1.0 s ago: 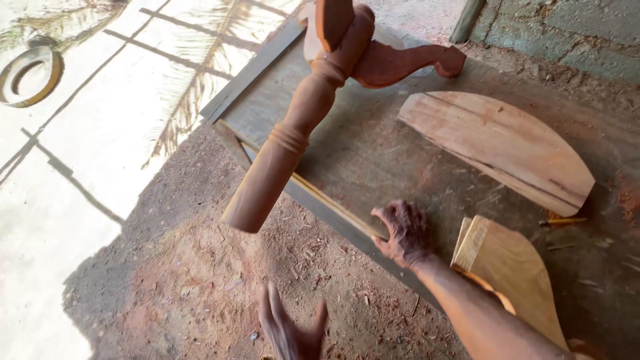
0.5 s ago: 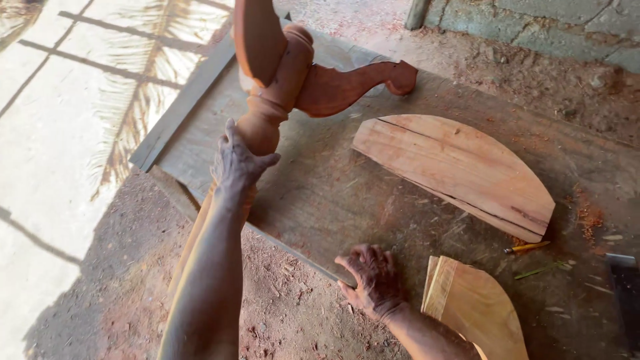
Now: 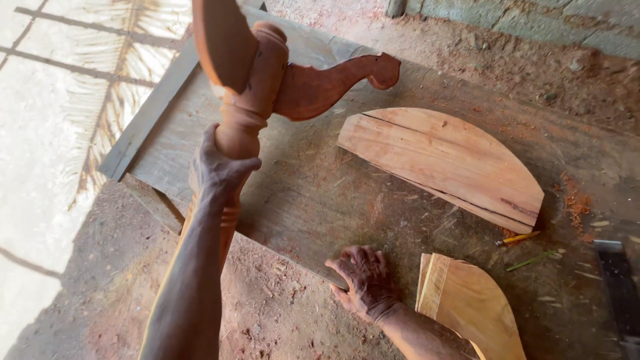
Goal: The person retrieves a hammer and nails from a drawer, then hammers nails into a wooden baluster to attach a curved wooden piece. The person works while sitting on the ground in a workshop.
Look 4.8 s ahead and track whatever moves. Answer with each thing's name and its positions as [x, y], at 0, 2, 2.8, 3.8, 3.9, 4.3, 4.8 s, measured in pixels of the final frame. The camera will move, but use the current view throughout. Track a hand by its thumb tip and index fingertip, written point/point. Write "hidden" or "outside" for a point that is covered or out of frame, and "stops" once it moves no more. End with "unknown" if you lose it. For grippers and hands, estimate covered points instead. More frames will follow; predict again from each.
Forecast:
turned wooden baluster with curved legs: [245, 112] outside outside outside outside outside outside
left hand: [268, 35]/[273, 43] outside outside outside outside outside outside
right hand: [336, 284]/[332, 258] outside outside outside outside outside outside

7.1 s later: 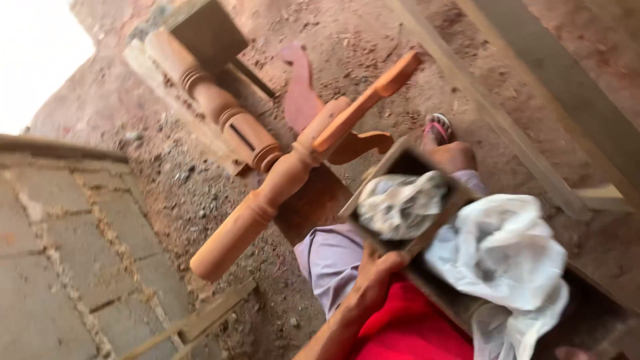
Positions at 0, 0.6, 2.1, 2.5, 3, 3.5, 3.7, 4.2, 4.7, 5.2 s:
wooden drawer with three compartments: [480, 260] [334, 226] [310, 215] stops
white plastic bag: [490, 245] [324, 215] [293, 221] [286, 234] [261, 254] [270, 294] [275, 295] [296, 264] [306, 218] [305, 225]
white plastic bag: [520, 320] [368, 224] [339, 203] [347, 195] [328, 198] [341, 208] [333, 212] stops
clear crumpled plastic bag: [400, 205] [272, 248] [265, 232] stops
claw hammer: hidden hidden hidden hidden hidden hidden [356, 197] [356, 197] [353, 202] [383, 191]
left hand: [403, 258]/[395, 221] [308, 264]/[313, 260] [290, 241]/[289, 229] [283, 268]/[282, 252] [253, 308]/[250, 287] [257, 328]/[259, 310] [269, 328]/[269, 313] [287, 320]/[286, 300] [304, 238]/[304, 225] [313, 253]/[306, 231]
right hand: [551, 329]/[527, 298] [394, 204]/[382, 190] [353, 210]/[352, 206] [367, 195]/[365, 191] [346, 225]/[330, 180] [369, 232]/[355, 223] [363, 243]/[345, 234] [364, 202]/[359, 190] [365, 211]/[360, 197] [393, 191]/[387, 178]

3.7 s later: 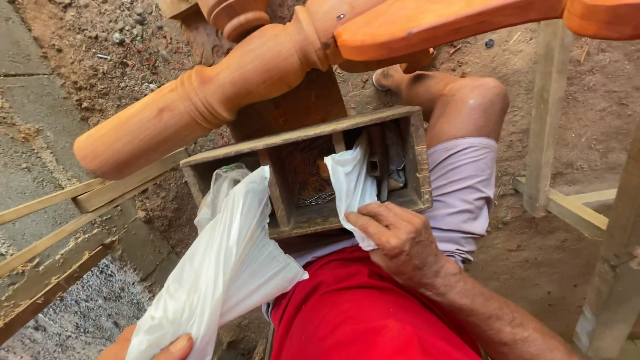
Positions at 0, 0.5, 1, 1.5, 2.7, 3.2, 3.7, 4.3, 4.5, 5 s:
white plastic bag: [222, 265] [271, 260] [305, 191] [296, 197] stops
white plastic bag: [352, 190] [359, 208] [359, 208] [359, 208] [359, 208] [370, 205] [462, 198] [465, 219] [457, 221] [377, 239]
claw hammer: [390, 160] [390, 160] [381, 173] [441, 179] [248, 237] [229, 227] [245, 210] [254, 220] [257, 215] [276, 220]
left hand: [208, 309]/[209, 282] [245, 350]/[248, 316] [293, 223]/[302, 208] [305, 255]/[307, 228] [273, 252]/[255, 226] [253, 242]/[243, 222] [264, 229]/[259, 213] [275, 236]/[270, 220] [281, 234]/[272, 219] [298, 240]/[290, 221]
right hand: [371, 232]/[351, 214] [394, 174]/[392, 150] [393, 191]/[391, 165] [456, 185]/[451, 155] [425, 182]/[429, 137] [378, 178]/[352, 166] [452, 194]/[455, 172] [455, 195]/[468, 178] [416, 215]/[430, 191] [380, 240]/[372, 215]

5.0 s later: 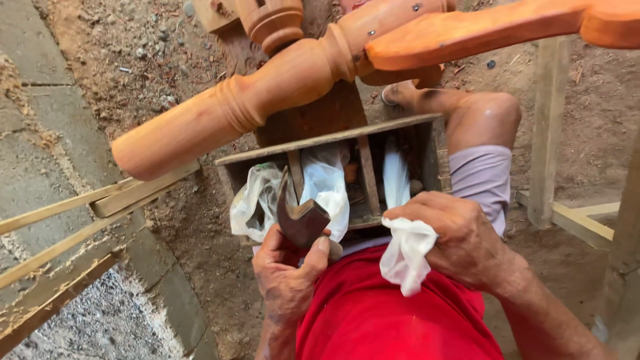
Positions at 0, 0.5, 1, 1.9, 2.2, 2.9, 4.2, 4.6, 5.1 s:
wooden drawer with three compartments: [332, 182] [332, 182] [332, 182] [332, 182] [332, 182] [332, 182] [332, 182] [333, 182] [310, 186]
white plastic bag: [325, 190] [325, 190] [325, 190] [325, 190] [325, 190] [325, 190] [325, 190] [326, 183] [310, 187]
white plastic bag: [403, 230] [386, 242] [379, 259] [398, 274] [406, 273] [422, 249] [412, 168] [401, 168] [405, 161]
clear crumpled plastic bag: [258, 202] [258, 202] [258, 202] [258, 202] [258, 202] [258, 202] [258, 202] [258, 202] [238, 203]
claw hammer: [302, 220] [344, 203] [333, 197] [355, 187] [356, 185] [372, 169] hidden hidden hidden
long metal nail: hidden hidden hidden [420, 157] [425, 152] [452, 163] hidden hidden hidden
left hand: [323, 240]/[314, 222] [355, 227]/[365, 199] [346, 219]/[348, 206] [370, 213]/[365, 201] [372, 211]/[368, 200] [385, 193]/[375, 183] [411, 210]/[401, 188] [332, 207]/[329, 186] [459, 196]/[495, 176]
right hand: [402, 237]/[394, 213] [368, 278]/[373, 237] [387, 156]/[390, 157] [436, 152]/[421, 151] [440, 148]/[429, 148] [464, 155]/[459, 154] [407, 157]/[431, 129] [414, 151]/[435, 102] [382, 154]/[388, 130]

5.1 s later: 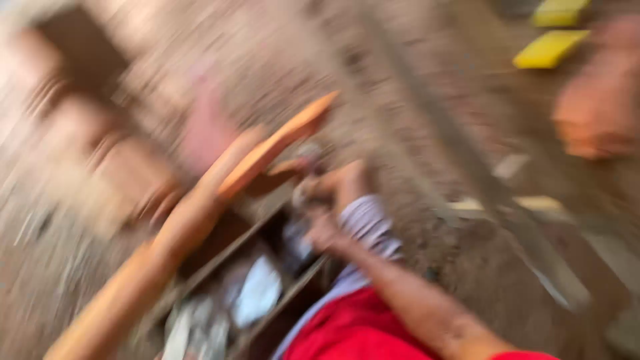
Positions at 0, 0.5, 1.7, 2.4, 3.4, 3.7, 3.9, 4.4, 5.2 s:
wooden drawer with three compartments: [245, 290] [279, 225] [614, 199] hidden hidden hidden hidden hidden hidden
white plastic bag: [256, 290] hidden [616, 206] hidden hidden hidden hidden hidden hidden
white plastic bag: [297, 238] hidden outside hidden hidden hidden hidden hidden hidden
clear crumpled plastic bag: [198, 330] hidden [554, 243] hidden hidden hidden hidden hidden hidden
long metal nail: hidden hidden hidden hidden [271, 208] [262, 216] [263, 225] [261, 280] [263, 290]
left hand: [333, 241]/[341, 218] [325, 232]/[351, 211] [451, 298]/[479, 287] [605, 350]/[629, 314] unknown
right hand: [312, 235]/[309, 217] [279, 242]/[271, 223] outside [610, 264]/[606, 276] [271, 200]/[266, 194] [267, 199]/[260, 201] [264, 211]/[258, 213] [257, 265]/[259, 263] [271, 278]/[266, 275]

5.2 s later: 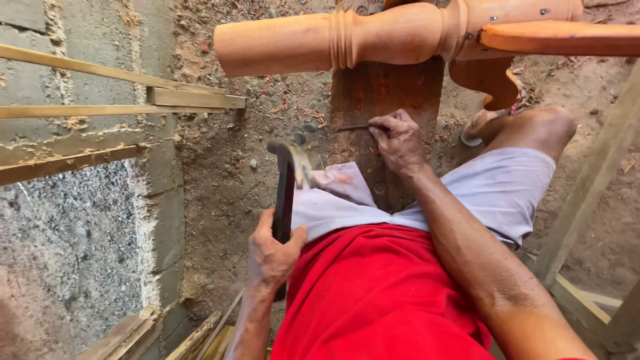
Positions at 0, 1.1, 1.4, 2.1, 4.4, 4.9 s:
turned wooden baluster with curved legs: [448, 32] [448, 32] [448, 32] [448, 32] [460, 87] [455, 82]
claw hammer: [286, 190] [321, 146] [330, 130] [328, 124] [333, 9] [321, 2]
long metal nail: [354, 128] [356, 120] [358, 121] [356, 115] hidden hidden
left hand: [302, 226]/[284, 211] [320, 178]/[314, 148] [328, 166]/[326, 134] [324, 163]/[324, 131] [336, 45]/[321, 31] [337, 40]/[324, 35]

